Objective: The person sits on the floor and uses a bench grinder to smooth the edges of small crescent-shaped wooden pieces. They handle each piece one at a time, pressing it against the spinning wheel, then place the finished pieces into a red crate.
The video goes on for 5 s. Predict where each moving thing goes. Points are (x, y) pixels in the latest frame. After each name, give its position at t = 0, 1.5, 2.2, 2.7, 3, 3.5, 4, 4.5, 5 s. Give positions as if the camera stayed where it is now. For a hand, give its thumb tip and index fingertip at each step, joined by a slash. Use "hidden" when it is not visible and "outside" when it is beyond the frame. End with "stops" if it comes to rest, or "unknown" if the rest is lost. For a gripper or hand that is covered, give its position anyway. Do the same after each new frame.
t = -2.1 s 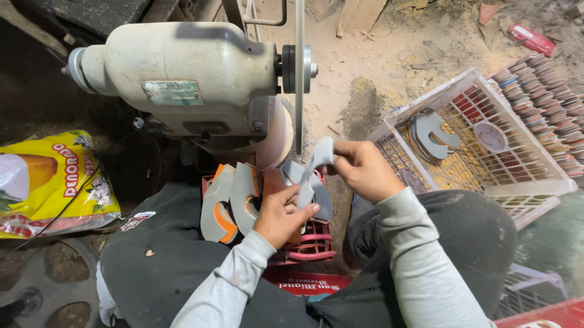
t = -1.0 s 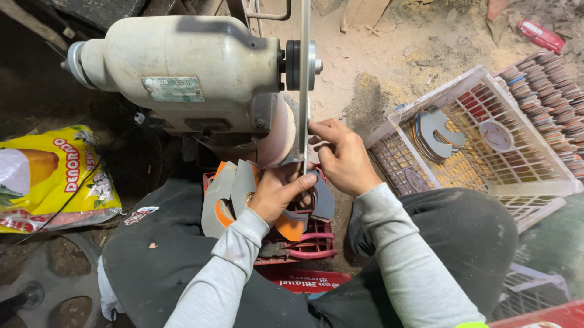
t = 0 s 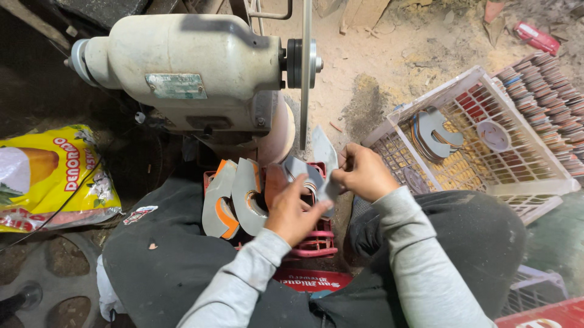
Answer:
grey crescent piece: (327, 164) (324, 162) (311, 165) (326, 182) (329, 193) stops
orange crescent piece: (275, 187) (275, 187) (275, 187) (275, 187) (280, 204) (275, 201) (316, 199) (311, 148) (304, 149)
left hand: (325, 207)/(302, 176) (318, 205)/(309, 178) (313, 201)/(311, 183) (320, 213)/(306, 191) (289, 191)/(276, 186) (276, 182)/(267, 168) (300, 199)/(320, 218) (320, 188)/(317, 174) (316, 189)/(313, 175)
right hand: (333, 174)/(339, 171) (336, 166)/(321, 157) (321, 169)/(306, 142) (331, 179)/(331, 164) (321, 170)/(322, 158) (290, 229)/(290, 204) (337, 171)/(337, 173) (321, 131)/(323, 118) (326, 144)/(309, 126)

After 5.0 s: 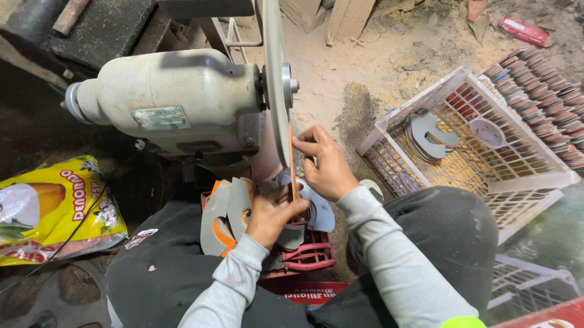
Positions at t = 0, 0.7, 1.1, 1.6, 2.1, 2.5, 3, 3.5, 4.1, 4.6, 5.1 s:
orange crescent piece: (292, 166) (292, 165) (307, 183) (296, 174) (291, 163) (306, 186) (292, 164) (310, 187) (299, 164) (290, 155) (298, 163)
left hand: (306, 204)/(303, 191) (301, 198)/(303, 189) (309, 223)/(296, 197) (307, 213)/(303, 190) (302, 194)/(302, 193) (307, 222)/(289, 196) (302, 198)/(303, 191) (343, 246)/(319, 229) (312, 204)/(307, 183) (302, 190)/(305, 179) (315, 203)/(305, 181)
right hand: (312, 160)/(294, 144) (307, 158)/(291, 136) (323, 175)/(307, 169) (316, 165)/(298, 149) (305, 158)/(290, 136) (324, 180)/(305, 170) (306, 164)/(292, 139) (325, 215)/(315, 182) (313, 159)/(300, 144) (310, 165)/(290, 143) (312, 163)/(301, 154)

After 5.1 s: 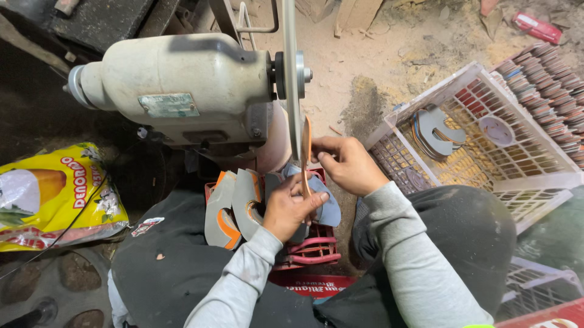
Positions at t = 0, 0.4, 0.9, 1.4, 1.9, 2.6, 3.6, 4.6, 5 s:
orange crescent piece: (307, 157) (303, 150) (306, 185) (301, 151) (307, 172) (308, 172) (308, 167) (306, 181) (305, 180)
left hand: (323, 198)/(313, 176) (316, 188)/(319, 174) (319, 221)/(292, 190) (313, 186)/(318, 169) (323, 210)/(315, 184) (326, 210)/(305, 181) (326, 206)/(309, 179) (318, 220)/(293, 186) (325, 221)/(316, 194)
right hand: (322, 157)/(310, 148) (318, 153)/(302, 136) (330, 186)/(315, 179) (317, 152)/(300, 135) (325, 167)/(310, 159) (328, 168)/(313, 166) (325, 164)/(310, 163) (323, 175)/(314, 172) (321, 172)/(307, 162)

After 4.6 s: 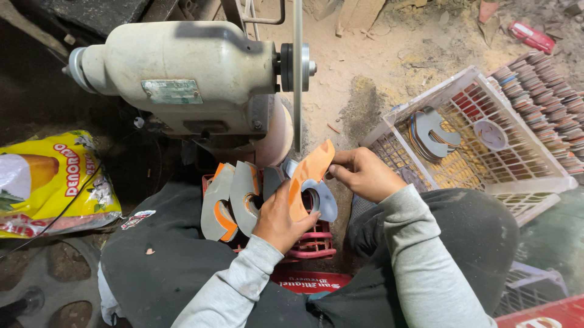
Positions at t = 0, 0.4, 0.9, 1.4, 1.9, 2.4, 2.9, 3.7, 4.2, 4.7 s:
orange crescent piece: (307, 175) (306, 173) (337, 171) (303, 148) (315, 174) (301, 170) (314, 151) (311, 181) (305, 137) (312, 176)
left hand: (317, 214)/(294, 179) (324, 215)/(315, 188) (328, 219)/(315, 184) (309, 189)/(308, 172) (301, 217)/(296, 191) (304, 220)/(310, 197) (313, 200)/(313, 176) (289, 218)/(290, 189) (309, 170)/(312, 161) (319, 224)/(308, 212)
right hand: (325, 169)/(315, 166) (323, 166)/(309, 155) (336, 152)/(338, 151) (314, 147)/(300, 119) (331, 172)/(318, 160) (316, 181)/(301, 157) (325, 159)/(316, 144) (329, 192)/(319, 177) (318, 143)/(306, 114) (322, 199)/(309, 176)

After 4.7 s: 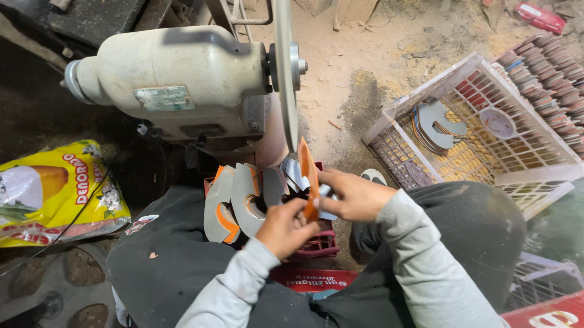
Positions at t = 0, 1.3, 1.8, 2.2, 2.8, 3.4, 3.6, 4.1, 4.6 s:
orange crescent piece: (310, 179) (300, 162) (301, 159) (308, 172) (303, 169) (301, 169) (308, 179) (298, 161) (308, 173)
left hand: (319, 227)/(308, 214) (309, 195)/(314, 186) (309, 188)/(317, 181) (317, 208)/(315, 191) (309, 205)/(297, 184) (308, 205)/(314, 194) (310, 217)/(300, 195) (305, 183)/(312, 176) (306, 208)/(290, 182)
right hand: (320, 202)/(306, 178) (322, 169)/(303, 152) (318, 154)/(299, 135) (326, 170)/(307, 162) (328, 173)/(313, 169) (319, 172)/(301, 158) (335, 180)/(317, 177) (319, 153)/(301, 135) (340, 177)/(324, 173)

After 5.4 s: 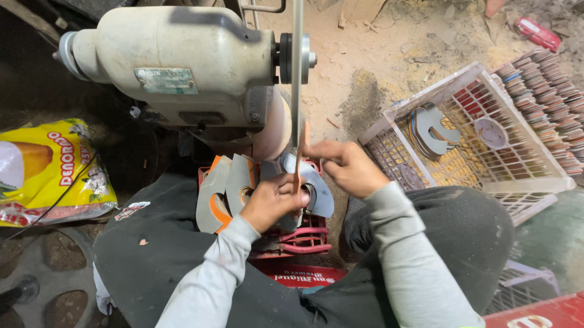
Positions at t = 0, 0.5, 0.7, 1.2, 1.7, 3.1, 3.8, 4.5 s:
orange crescent piece: (300, 159) (338, 162) (328, 150) (304, 147) (304, 153) (321, 178) (326, 165) (302, 158)
left hand: (307, 197)/(308, 182) (314, 196)/(293, 163) (333, 199)/(311, 166) (308, 190)/(311, 170) (311, 196)/(315, 177) (308, 217)/(299, 189) (323, 213)/(306, 179) (304, 202)/(307, 180)
right hand: (325, 161)/(304, 150) (338, 165)/(344, 158) (326, 163)/(338, 154) (321, 148)/(306, 124) (322, 156)/(303, 130) (335, 171)/(326, 165) (333, 161)/(336, 154) (321, 167)/(304, 142)

